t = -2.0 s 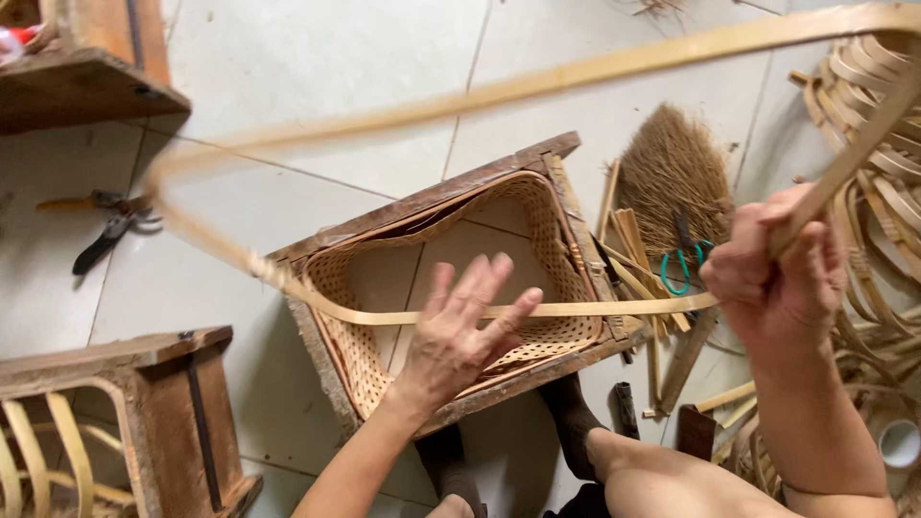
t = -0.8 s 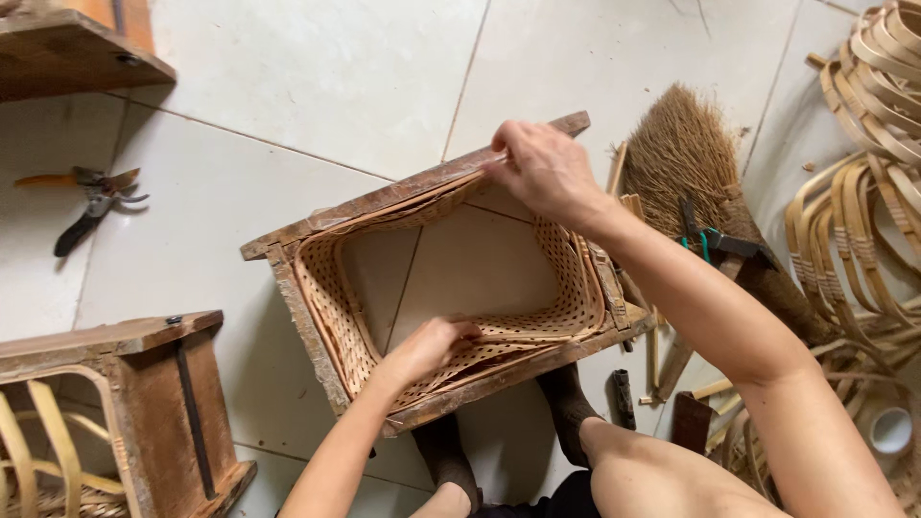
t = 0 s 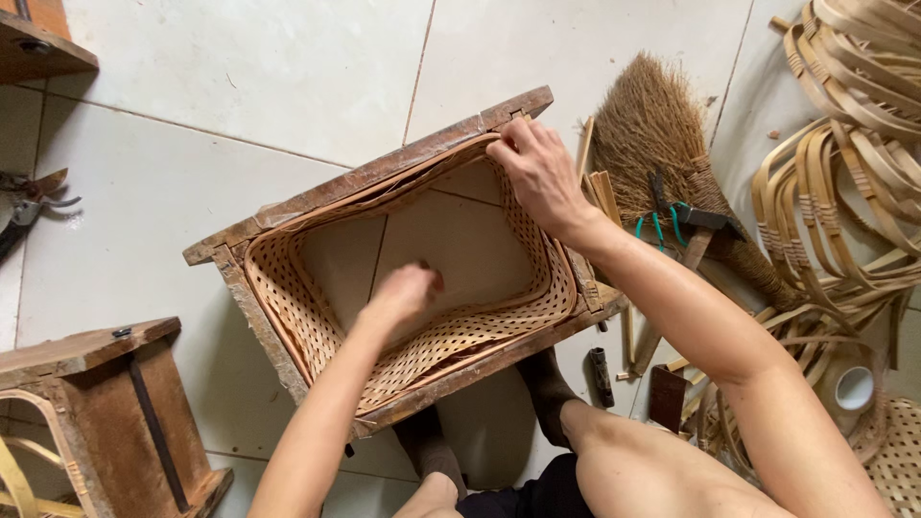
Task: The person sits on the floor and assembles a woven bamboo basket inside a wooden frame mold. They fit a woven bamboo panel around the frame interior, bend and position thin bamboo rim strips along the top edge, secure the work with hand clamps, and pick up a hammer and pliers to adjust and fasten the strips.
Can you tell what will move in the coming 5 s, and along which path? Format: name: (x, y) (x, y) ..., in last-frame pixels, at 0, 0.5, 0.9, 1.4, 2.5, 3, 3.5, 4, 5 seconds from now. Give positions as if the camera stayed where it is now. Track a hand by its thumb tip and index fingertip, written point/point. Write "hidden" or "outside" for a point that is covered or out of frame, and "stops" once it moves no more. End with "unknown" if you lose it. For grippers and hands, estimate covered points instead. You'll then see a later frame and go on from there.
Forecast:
bamboo hoop with bound joint: (414, 252) (418, 258) (416, 262) (420, 259) (415, 276) (423, 275) hidden hidden hidden
left hand: (427, 292)/(436, 281) (370, 230)/(370, 217) (377, 224)/(381, 227) (373, 207)/(376, 233) (374, 336)/(368, 337) (416, 341)/(424, 344) (369, 199)/(363, 189) (343, 206)/(340, 201) (328, 282)/(319, 263)
right hand: (514, 153)/(498, 147) (544, 231)/(517, 193) (530, 218)/(523, 188) (516, 244)/(501, 214) (439, 299)/(439, 293) (465, 332)/(480, 332) (417, 228)/(413, 225) (425, 185)/(391, 169) outside

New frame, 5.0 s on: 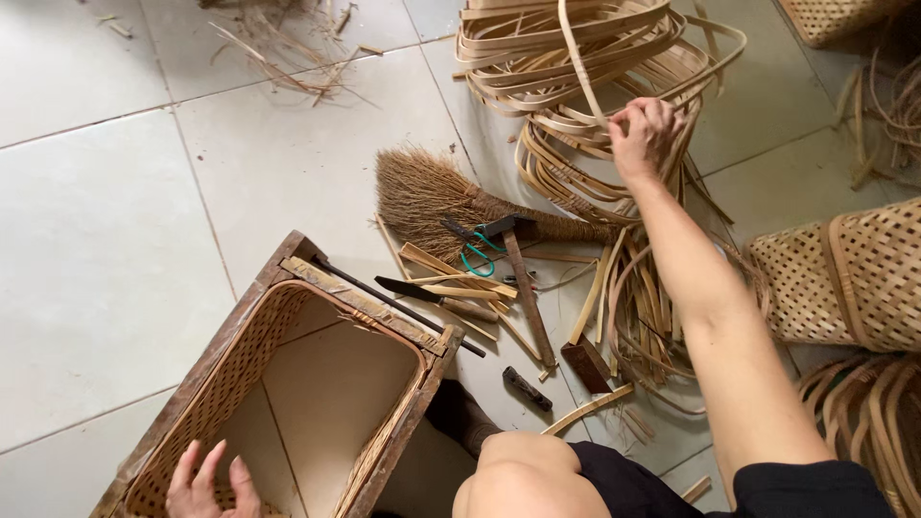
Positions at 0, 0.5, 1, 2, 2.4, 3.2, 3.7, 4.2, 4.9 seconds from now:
pale bamboo rim hoop: (651, 58) (653, 46) (489, 111) (314, 341) (315, 345) (288, 343) (299, 360) (300, 366) (404, 182)
left hand: (235, 462)/(218, 452) (282, 466)/(275, 454) (362, 404)/(323, 358) outside/(219, 507) outside/(300, 515) outside outside outside outside
right hand: (610, 118)/(618, 114) (596, 111)/(603, 105) (442, 281)/(440, 276) (378, 442)/(324, 472) (382, 450)/(342, 475) (348, 449)/(328, 469) (362, 455)/(347, 469) (354, 480)/(347, 470) (412, 245)/(406, 238)

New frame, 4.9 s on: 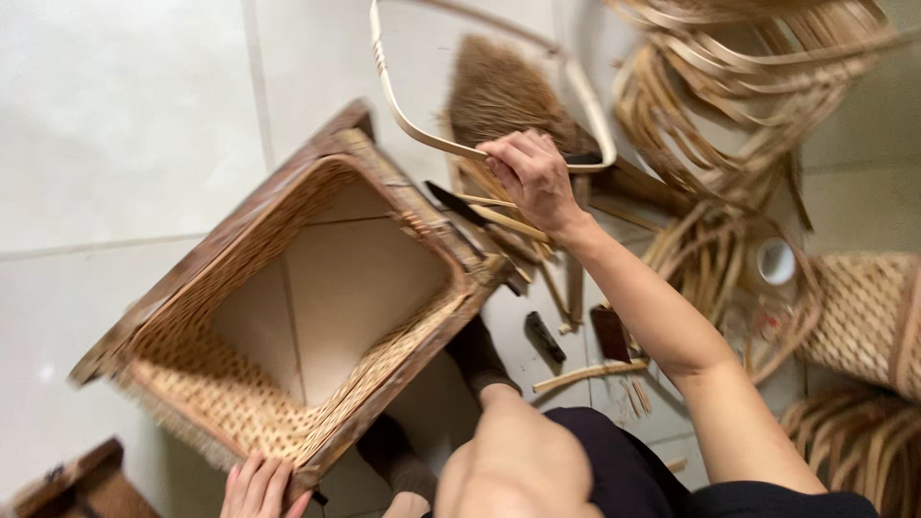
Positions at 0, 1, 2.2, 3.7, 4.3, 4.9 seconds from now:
pale bamboo rim hoop: (492, 79) (469, 107) stops
knife with wooden handle: (475, 219) (471, 216) (375, 383) (355, 464) (358, 454) (248, 364)
left hand: (309, 486)/(287, 457) (304, 478)/(275, 441) (313, 458)/(284, 433) (313, 469)/(290, 432) (312, 473)/(288, 436) (306, 422)/(253, 422)
right hand: (488, 159)/(485, 148) (469, 213)/(465, 188) (388, 398)/(344, 390) (344, 457)/(299, 430) (351, 456)/(307, 429) (287, 414)/(278, 403)

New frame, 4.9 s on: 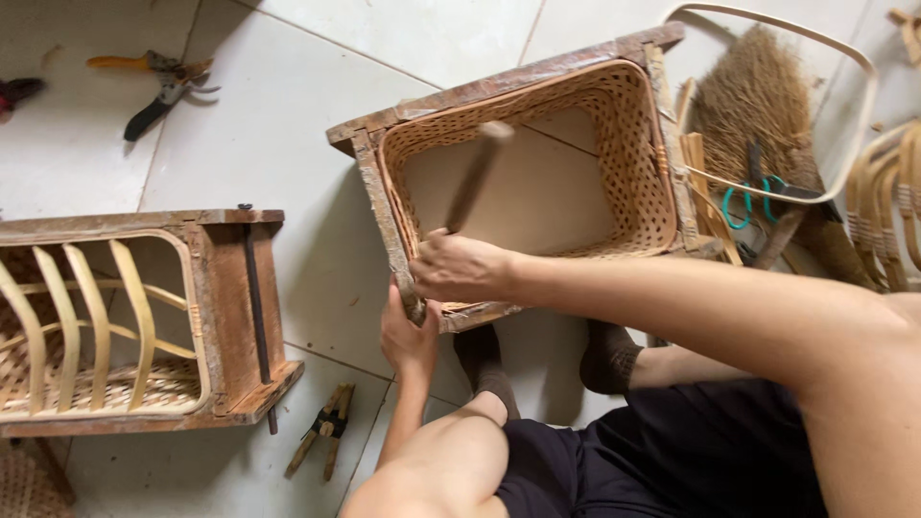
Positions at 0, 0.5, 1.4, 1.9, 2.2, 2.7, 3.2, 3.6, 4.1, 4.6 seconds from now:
knife with wooden handle: (453, 223) (339, 266) (313, 326) (685, 104) (704, 128) (671, 181) (479, 246) (491, 238) (501, 226) (557, 207)
left hand: (435, 302)/(394, 277) (433, 307)/(405, 299) (411, 293)/(378, 275) (424, 323)/(430, 302) (425, 327)/(432, 307) (441, 334)/(447, 314) (439, 333)/(442, 318) (441, 331)/(441, 318) (450, 334)/(451, 322) (472, 311)/(474, 292)
right hand: (436, 285)/(435, 271) (408, 289)/(414, 282) (423, 303)/(398, 294) (579, 192)/(566, 175) (626, 198)/(614, 178) (620, 223)/(613, 225) (428, 300)/(429, 289) (442, 299)/(447, 290) (448, 296)/(454, 285) (499, 242)/(489, 230)

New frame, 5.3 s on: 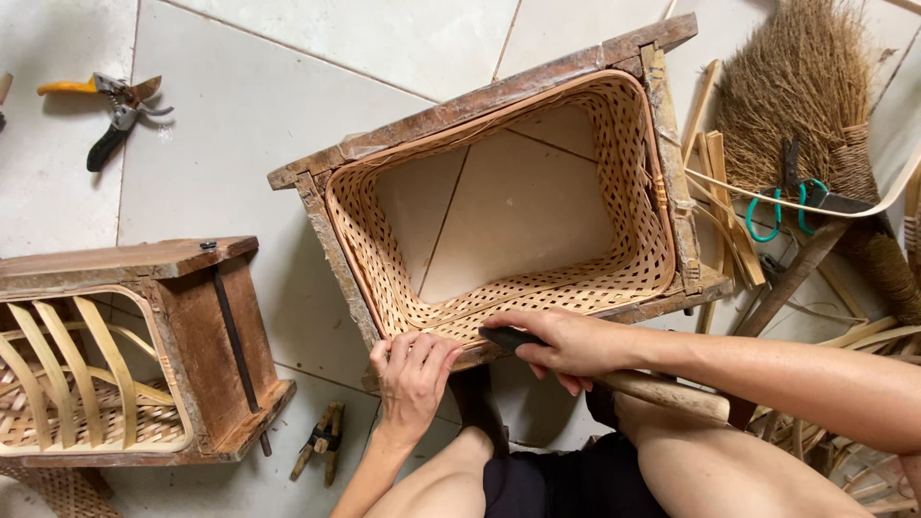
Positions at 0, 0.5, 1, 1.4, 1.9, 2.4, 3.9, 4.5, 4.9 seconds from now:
pale bamboo rim hoop: (799, 94) (799, 94) (799, 94) (799, 94) (823, 96) (884, 99) (478, 194) (483, 213) (487, 221)
knife with wooden handle: (604, 374) (583, 383) (608, 330) (769, 328) (722, 365) stops
left hand: (455, 351)/(453, 342) (455, 353)/(454, 341) (381, 393)/(373, 391) (389, 367)/(385, 356) (505, 333)/(505, 318) (471, 325)/(473, 295) (454, 355)/(429, 328) (448, 359)/(428, 338) (448, 363)/(426, 345)
right hand: (524, 354)/(483, 323) (507, 355)/(477, 321) (532, 298)/(505, 246) (759, 298)/(747, 308) (699, 190)/(711, 168) (639, 254)/(629, 241) (503, 333)/(478, 320) (522, 302)/(499, 289) (657, 72)/(666, 84)

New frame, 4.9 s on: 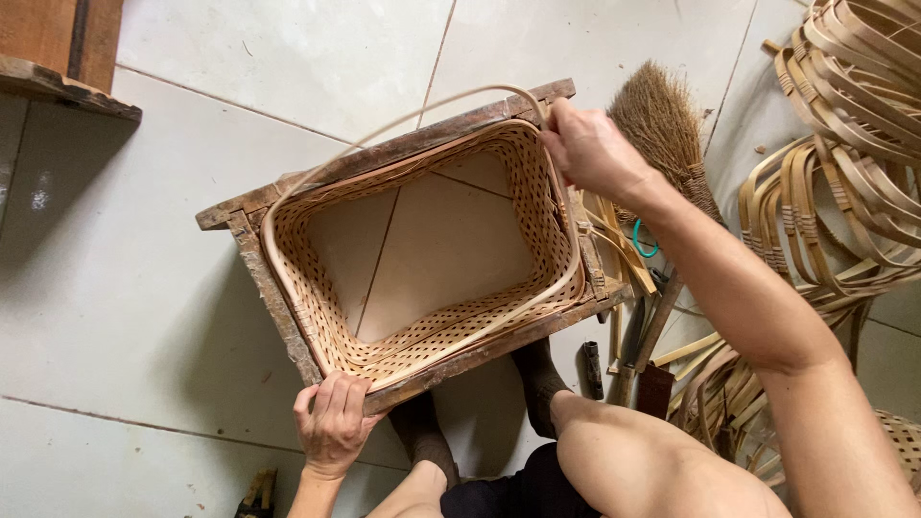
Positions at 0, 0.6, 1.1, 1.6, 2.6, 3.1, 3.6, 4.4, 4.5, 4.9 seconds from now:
pale bamboo rim hoop: (424, 237) (419, 245) (418, 237) (424, 251) (429, 265) (427, 256) (428, 233) outside outside hidden
left hand: (388, 398)/(366, 382) (389, 402)/(363, 389) (386, 405)/(360, 393) (382, 404)/(361, 393) (387, 393)/(362, 375) (397, 390)/(364, 373) (398, 385)/(367, 363) outside outside outside
right hand: (545, 126)/(553, 135) (538, 152)/(546, 156) (524, 134)/(525, 139) (539, 173)/(553, 166) (516, 339)/(503, 318) (484, 330)/(473, 316) (370, 120)/(365, 117) outside outside outside

